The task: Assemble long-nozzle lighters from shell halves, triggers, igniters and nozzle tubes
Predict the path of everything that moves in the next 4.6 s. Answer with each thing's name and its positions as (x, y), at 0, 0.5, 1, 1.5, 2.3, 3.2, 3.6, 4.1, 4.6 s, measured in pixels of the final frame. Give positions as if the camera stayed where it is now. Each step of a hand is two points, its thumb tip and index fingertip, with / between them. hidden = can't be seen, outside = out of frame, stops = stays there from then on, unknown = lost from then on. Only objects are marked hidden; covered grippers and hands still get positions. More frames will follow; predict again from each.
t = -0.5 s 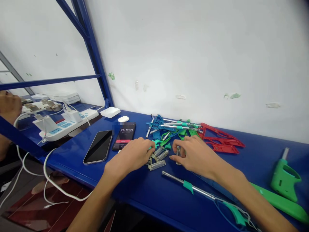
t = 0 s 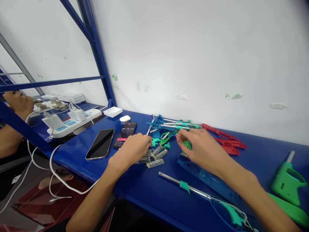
clear plastic fuel tank: (183, 140) (184, 140) (183, 141) (184, 142) (203, 168) (200, 170) (201, 175) stops
left hand: (148, 143)/(149, 147) (150, 143)/(149, 147) (151, 145)/(150, 148) (172, 146)/(168, 151) (195, 156)/(194, 157) (194, 164)/(175, 158) (188, 166)/(174, 167) (178, 176)/(175, 178) (180, 173)/(174, 175)
right hand: (182, 142)/(180, 143) (183, 142)/(181, 144) (182, 144)/(181, 145) (184, 148)/(184, 141) (200, 170)/(197, 164) (205, 171)/(194, 162) (209, 173)/(193, 164) (209, 179)/(194, 169) (209, 175)/(192, 167)

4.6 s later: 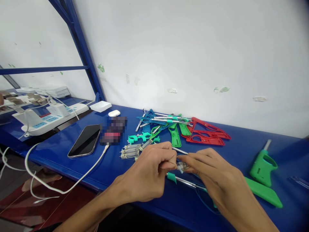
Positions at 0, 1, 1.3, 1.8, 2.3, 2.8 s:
clear plastic fuel tank: (186, 168) (274, 191) (258, 207) (253, 205) (254, 203) (255, 199)
blue lighter shell with nozzle tube and teal trigger: (203, 191) (203, 191) (208, 195) (207, 195) (209, 196) (210, 195)
left hand: (166, 166)/(158, 168) (201, 179)/(212, 183) (206, 186)/(222, 194) (200, 185)/(222, 196) (206, 192)/(220, 197) (221, 197)/(224, 195)
right hand: (193, 166)/(178, 159) (279, 190)/(262, 184) (253, 196)/(241, 199) (254, 200)/(243, 203) (255, 199)/(242, 199) (253, 197)/(241, 192)

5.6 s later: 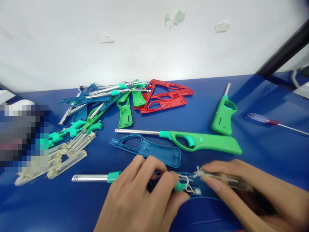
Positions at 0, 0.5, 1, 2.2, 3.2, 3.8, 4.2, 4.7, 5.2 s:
clear plastic fuel tank: hidden hidden hidden (222, 177) (220, 176) (219, 176) (217, 177) (215, 177) (215, 177)
left hand: (178, 184)/(174, 185) (177, 184)/(175, 184) (177, 181)/(174, 181) (174, 182)/(173, 183) (176, 180)/(176, 181) (176, 183)/(176, 182) (178, 182)/(176, 181) (176, 182)/(176, 181) (169, 180)/(177, 176)

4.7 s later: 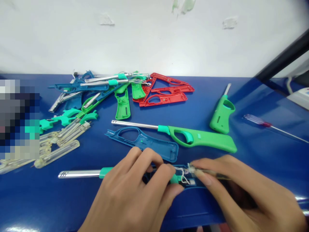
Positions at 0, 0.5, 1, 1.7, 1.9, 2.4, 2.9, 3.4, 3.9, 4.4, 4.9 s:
left hand: (172, 176)/(172, 175) (165, 174)/(173, 171) (166, 170)/(179, 176) (169, 168)/(180, 176) (169, 170)/(181, 178) (173, 169)/(177, 189) (172, 170)/(176, 188) (192, 175)/(190, 179) (172, 171)/(179, 190) (174, 173)/(180, 195) (169, 172)/(174, 195)

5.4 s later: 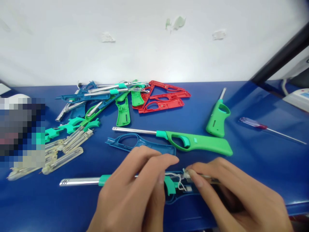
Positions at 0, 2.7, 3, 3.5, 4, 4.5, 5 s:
clear plastic fuel tank: (205, 178) (207, 175) (209, 175) (211, 174) (211, 174) (207, 178) (205, 178)
left hand: (153, 171)/(176, 162) (170, 170)/(174, 185) (170, 168)/(183, 169) (173, 171)/(182, 176) (172, 168)/(181, 175) (171, 172)/(180, 179) (168, 178)/(179, 183)
right hand: (194, 177)/(192, 177) (202, 174)/(199, 172) unknown

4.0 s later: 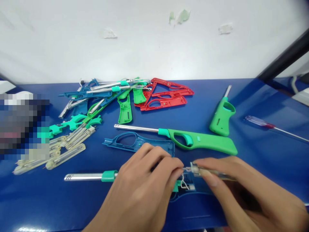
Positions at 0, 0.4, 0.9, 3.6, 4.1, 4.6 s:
clear plastic fuel tank: (214, 173) (211, 177) (208, 177) hidden hidden hidden
blue lighter shell with nozzle tube and teal trigger: (167, 181) (166, 183) (165, 183) (161, 185) stops
left hand: (175, 166)/(183, 173) (173, 170)/(182, 177) (170, 176)/(181, 181) (138, 182)/(154, 179) (136, 185)/(155, 179) (145, 179)/(155, 181)
right hand: (204, 173)/(199, 170) (207, 182)/(196, 174) (205, 180)/(196, 176) unknown

